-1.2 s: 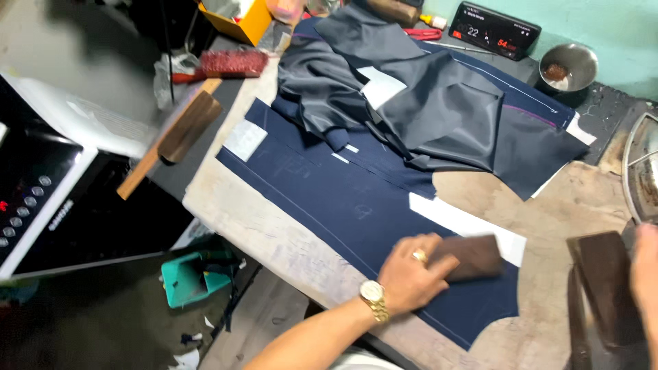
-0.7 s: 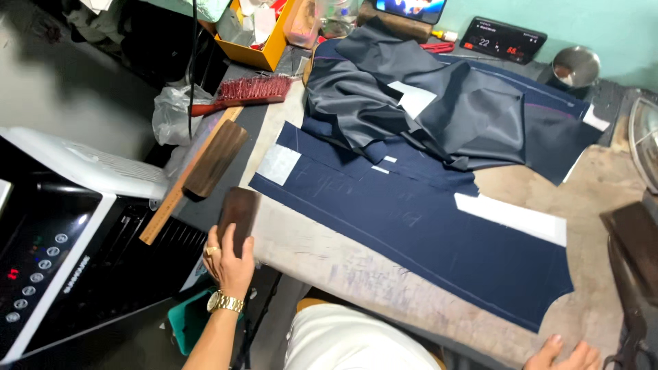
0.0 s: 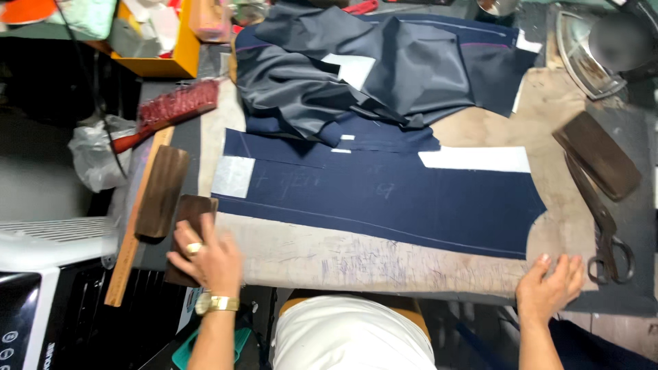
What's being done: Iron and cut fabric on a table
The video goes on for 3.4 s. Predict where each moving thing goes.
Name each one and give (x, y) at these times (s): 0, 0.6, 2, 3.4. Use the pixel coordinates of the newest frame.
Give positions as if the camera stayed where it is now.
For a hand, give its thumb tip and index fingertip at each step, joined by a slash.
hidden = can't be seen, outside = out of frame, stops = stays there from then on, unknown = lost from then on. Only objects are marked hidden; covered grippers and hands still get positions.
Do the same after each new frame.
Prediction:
left hand: (224, 238)/(209, 217) (271, 230)/(260, 210) stops

